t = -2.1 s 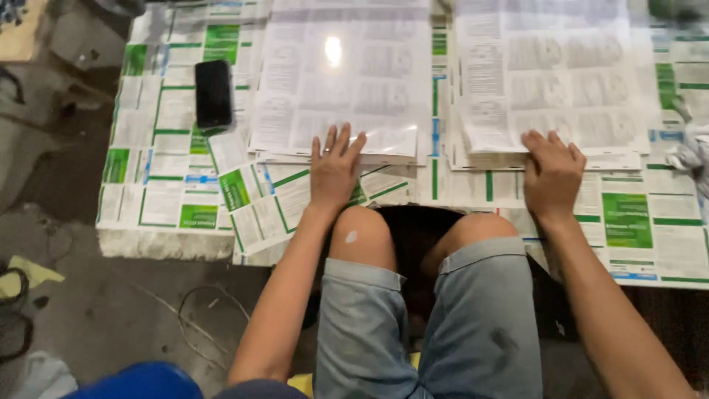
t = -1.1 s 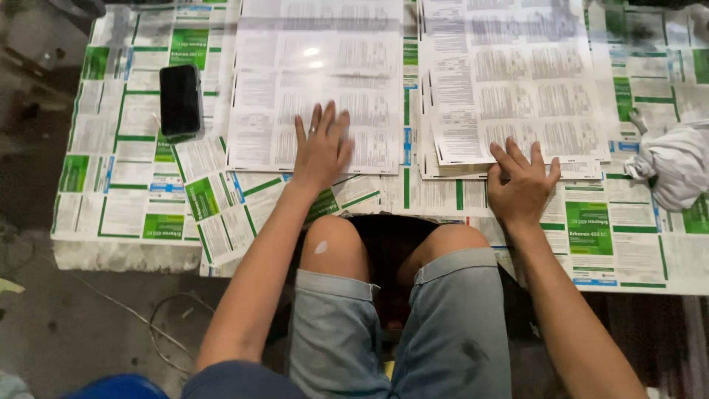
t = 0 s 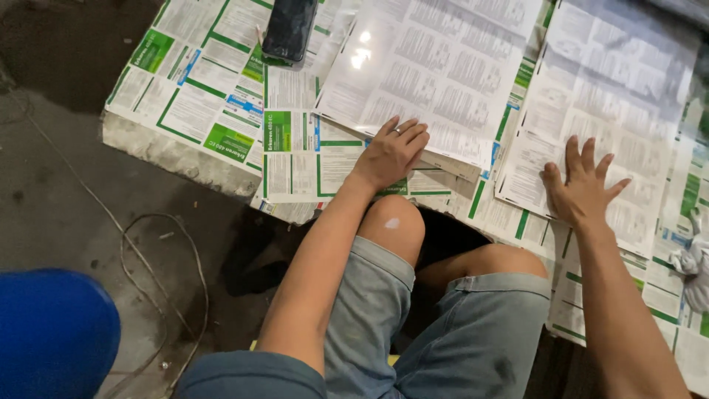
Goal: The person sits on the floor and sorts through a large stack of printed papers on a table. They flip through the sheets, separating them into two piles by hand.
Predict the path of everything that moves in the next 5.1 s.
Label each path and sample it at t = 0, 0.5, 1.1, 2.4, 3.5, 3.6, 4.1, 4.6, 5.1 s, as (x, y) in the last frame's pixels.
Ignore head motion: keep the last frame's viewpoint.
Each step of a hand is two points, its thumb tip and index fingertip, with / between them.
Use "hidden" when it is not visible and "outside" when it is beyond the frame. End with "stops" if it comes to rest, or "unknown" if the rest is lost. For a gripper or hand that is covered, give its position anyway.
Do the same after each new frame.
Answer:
printed paper sheet: (438, 55) (435, 48) (437, 53) (449, 21) hidden hidden hidden hidden hidden
printed paper sheet: (585, 172) (597, 139) (656, 109) (618, 123) hidden hidden hidden hidden hidden
printed paper sheet: hidden hidden hidden (408, 100) (438, 69) (440, 70) (449, 67) (455, 57) (473, 37)
printed paper sheet: hidden hidden hidden hidden (594, 156) (594, 156) (594, 156) (589, 145) (636, 128)
left hand: (419, 151)/(424, 137) (418, 144)/(423, 131) (408, 138)/(428, 119) (432, 103)/(445, 82) (398, 160)/(410, 143) (397, 163)/(411, 144) (403, 154)/(411, 141) (402, 144)/(412, 129) (400, 145)/(415, 127)
right hand: (544, 168)/(572, 139) (540, 213)/(548, 173) (613, 185)/(618, 188) (543, 204)/(562, 193) (520, 194)/(547, 165) (521, 188)/(547, 160) (508, 208)/(540, 158) (540, 187)/(539, 187) (541, 194)/(548, 185)

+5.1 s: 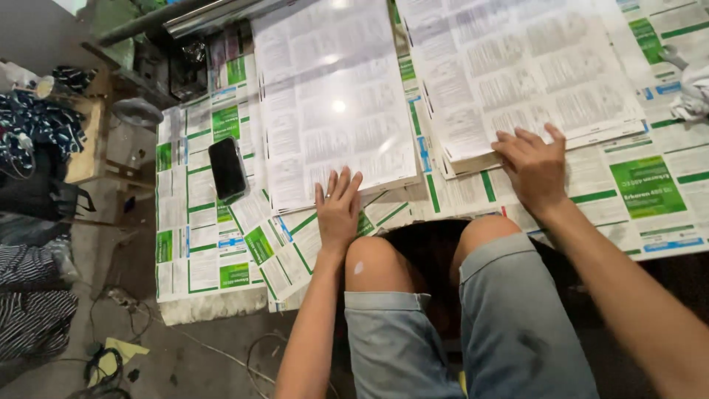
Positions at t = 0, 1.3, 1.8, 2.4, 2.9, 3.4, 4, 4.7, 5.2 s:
printed paper sheet: (332, 100) (323, 70) (291, 40) (291, 40) hidden hidden hidden hidden hidden
printed paper sheet: (515, 61) (502, 58) (478, 56) outside outside outside hidden hidden hidden
printed paper sheet: hidden (304, 166) (304, 166) (278, 137) (286, 125) (288, 116) (308, 103) (318, 97) (320, 78)
printed paper sheet: hidden hidden hidden (515, 86) (510, 78) (526, 51) (501, 57) (501, 50) (508, 49)
left hand: (357, 194)/(357, 174) (366, 172)/(358, 149) (383, 200)/(368, 176) (375, 193)/(369, 178) (375, 195)/(369, 178) (357, 196)/(357, 174) (366, 196)/(367, 176) (372, 185)/(374, 167) (375, 159)/(368, 129)
right hand: (497, 156)/(497, 145) (500, 165)/(494, 144) (483, 171)/(488, 136) (470, 137)/(479, 92) (496, 175)/(480, 139) (520, 135)/(509, 120) (505, 170)/(495, 148) stops

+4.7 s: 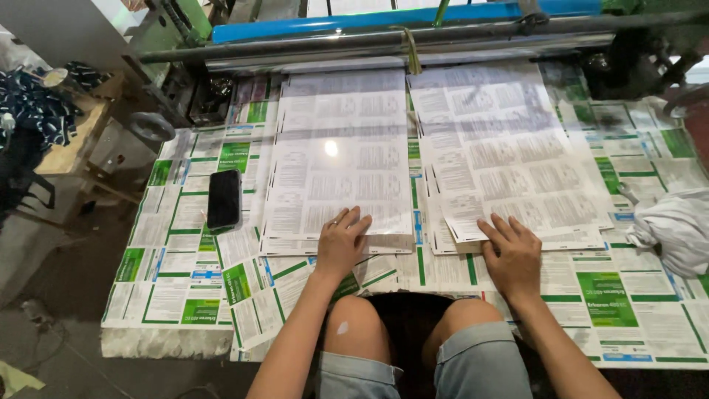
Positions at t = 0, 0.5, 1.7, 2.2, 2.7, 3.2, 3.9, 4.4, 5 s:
printed paper sheet: (343, 146) (343, 132) (341, 100) hidden hidden hidden hidden hidden hidden
printed paper sheet: (496, 144) (503, 144) (498, 141) (483, 136) (479, 116) (479, 116) hidden hidden hidden
printed paper sheet: hidden (328, 223) (328, 223) (303, 183) (321, 174) (337, 173) (356, 157) (352, 142) (345, 127)
left hand: (364, 235)/(370, 219) (370, 212)/(369, 184) (391, 250)/(378, 220) (389, 240)/(378, 225) (375, 237)/(376, 229) (373, 233)/(373, 222) (366, 230)/(376, 214) (364, 208)/(377, 192) (375, 249)/(368, 219)
right hand: (486, 242)/(480, 221) (488, 243)/(483, 220) (478, 240)/(491, 210) (469, 235)/(486, 199) (460, 212)/(474, 174) (488, 236)/(484, 225) (493, 235)/(486, 219) (491, 237)/(484, 221) (488, 234)/(483, 213)

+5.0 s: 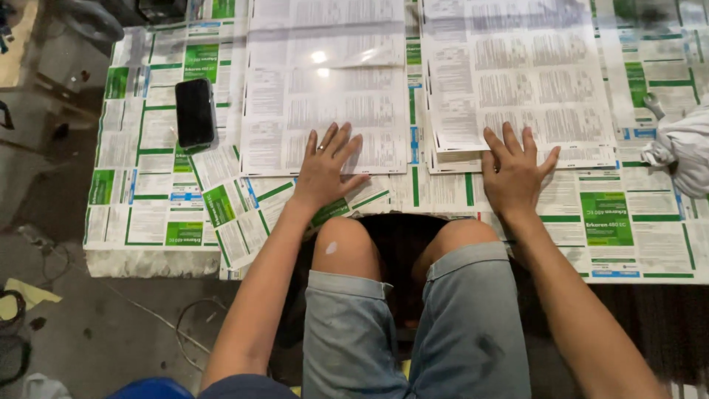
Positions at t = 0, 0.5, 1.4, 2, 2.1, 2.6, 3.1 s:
printed paper sheet: (512, 61) (504, 39) outside hidden hidden hidden hidden
printed paper sheet: (326, 111) (251, 104) (235, 99) (245, 99) (252, 96) (250, 93) (314, 66)
printed paper sheet: hidden hidden (516, 85) (508, 66) (509, 66) (509, 55) (522, 68)
left hand: (365, 173)/(357, 139) (358, 155)/(355, 147) (355, 153)/(357, 140) (353, 152)/(355, 141) (354, 145)/(357, 139) (346, 131)/(351, 120) (353, 154)/(356, 131)
right hand: (488, 155)/(486, 131) (471, 150)/(487, 119) (466, 141)/(481, 83) (487, 154)/(475, 121) (486, 155)/(474, 121) (512, 140)/(499, 126) (511, 154)/(506, 134)

